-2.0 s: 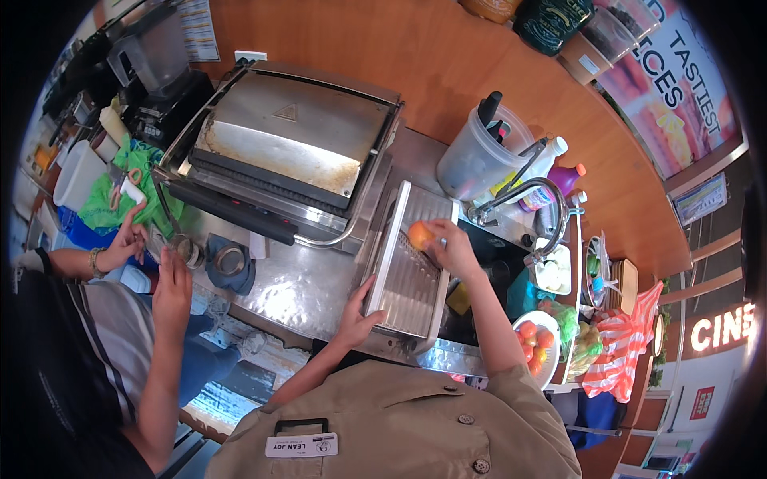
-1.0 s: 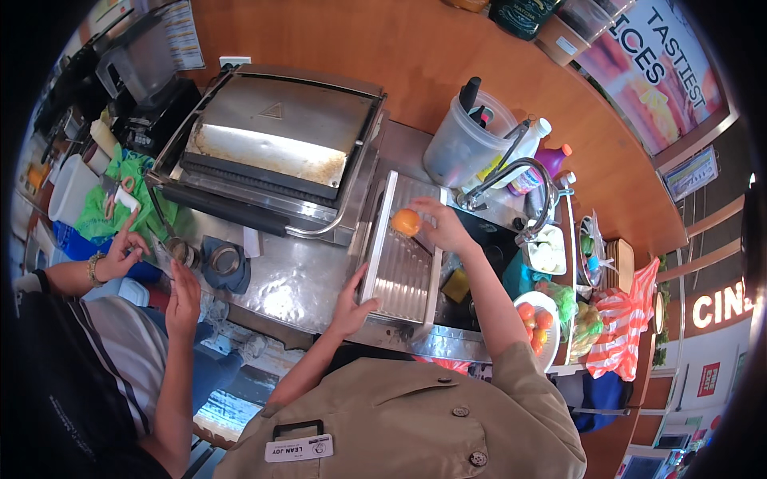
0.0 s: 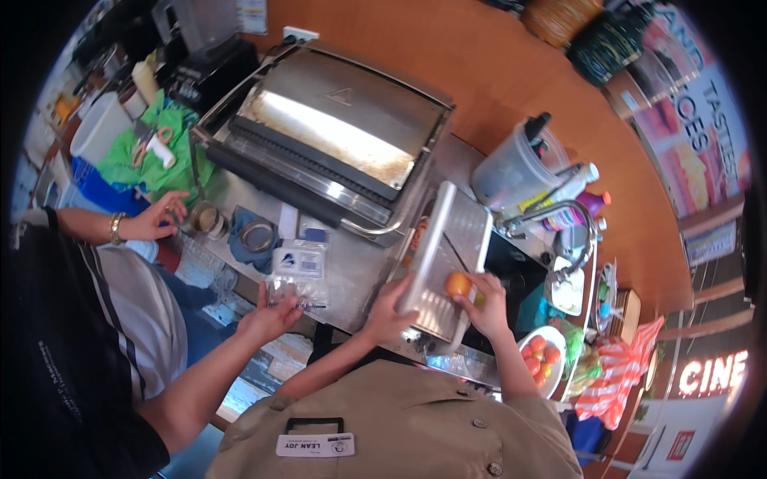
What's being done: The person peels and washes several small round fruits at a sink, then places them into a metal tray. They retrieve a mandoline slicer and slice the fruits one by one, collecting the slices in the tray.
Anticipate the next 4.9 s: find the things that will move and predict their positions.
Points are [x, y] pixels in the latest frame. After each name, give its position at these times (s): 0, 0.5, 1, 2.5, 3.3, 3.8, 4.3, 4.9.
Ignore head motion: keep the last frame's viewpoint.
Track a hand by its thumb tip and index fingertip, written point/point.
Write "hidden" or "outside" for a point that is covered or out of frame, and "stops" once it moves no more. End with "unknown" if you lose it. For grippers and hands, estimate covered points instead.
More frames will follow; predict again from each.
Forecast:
orange tomato: [458, 285] [470, 295] [469, 294] [449, 238] [447, 271] [458, 230] [447, 278] [450, 245]
left hand: [415, 314]/[411, 273] [439, 328]/[434, 280] [439, 328]/[435, 280] [402, 312]/[402, 273] stops
right hand: [457, 298]/[468, 275] [468, 311]/[480, 285] [468, 310]/[480, 287] [449, 245]/[452, 231] [448, 280]/[448, 265] [457, 235]/[457, 225] [451, 291]/[452, 279] [449, 252]/[453, 245]

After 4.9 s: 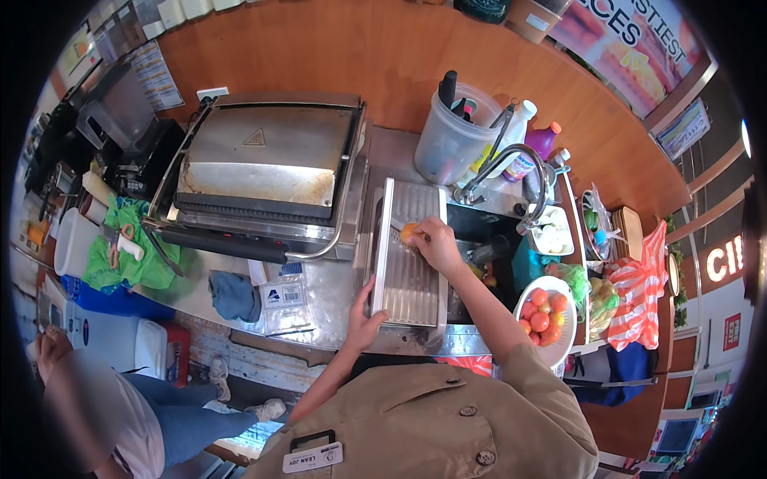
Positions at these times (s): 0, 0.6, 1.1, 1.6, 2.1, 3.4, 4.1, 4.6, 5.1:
white and steel mandoline slicer: hidden [411, 253] [411, 254] [410, 254] [399, 258] [336, 244] [404, 266] [414, 260] [414, 259]
orange tomato: [411, 235] [426, 249] [412, 233] [406, 229] [478, 273] [466, 311] [466, 311] [466, 311] hidden
red tomato: hidden hidden hidden hidden hidden hidden [535, 319] [500, 279] [419, 254]
right hand: [413, 241]/[414, 233] [423, 255]/[425, 241] [410, 232]/[416, 228] [408, 236]/[418, 225] [492, 277]/[500, 264] [499, 295]/[493, 285] [534, 334]/[538, 308] [498, 297]/[504, 265] [421, 267]/[415, 241]

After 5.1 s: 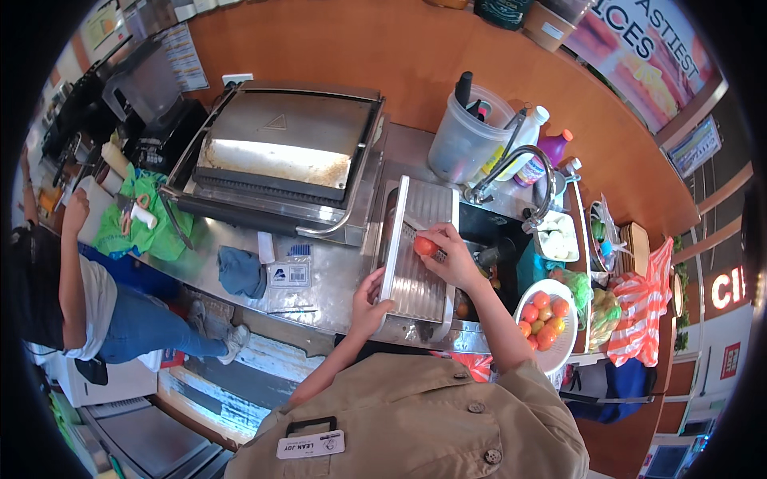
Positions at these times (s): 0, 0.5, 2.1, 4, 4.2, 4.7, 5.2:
red tomato: [425, 245] [437, 248] [429, 234] [438, 263] [419, 223] [433, 235] [437, 260]
right hand: [426, 258]/[422, 232] [439, 261]/[432, 238] [434, 238]/[427, 221] [439, 278]/[442, 256] [418, 231]/[427, 220] [435, 239]/[435, 225] [436, 272]/[444, 256]

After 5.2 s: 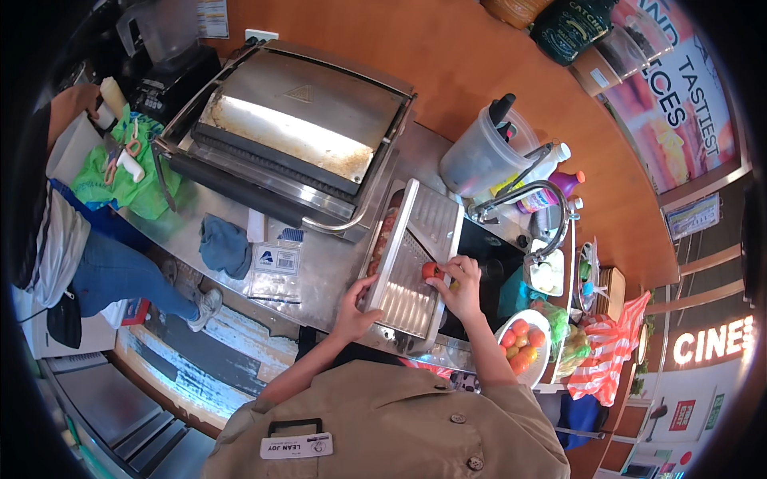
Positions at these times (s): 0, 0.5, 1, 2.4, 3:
red tomato: [431, 272] [416, 233] [432, 255] [462, 241] hidden
left hand: [380, 314]/[377, 277] [381, 312]/[377, 276] [382, 313]/[378, 276] [365, 307]/[364, 272] [360, 307]/[360, 271]
right hand: [428, 283]/[440, 269] [415, 239]/[425, 229] [431, 263]/[434, 247] [464, 246]/[470, 243] [516, 357]/[535, 336]

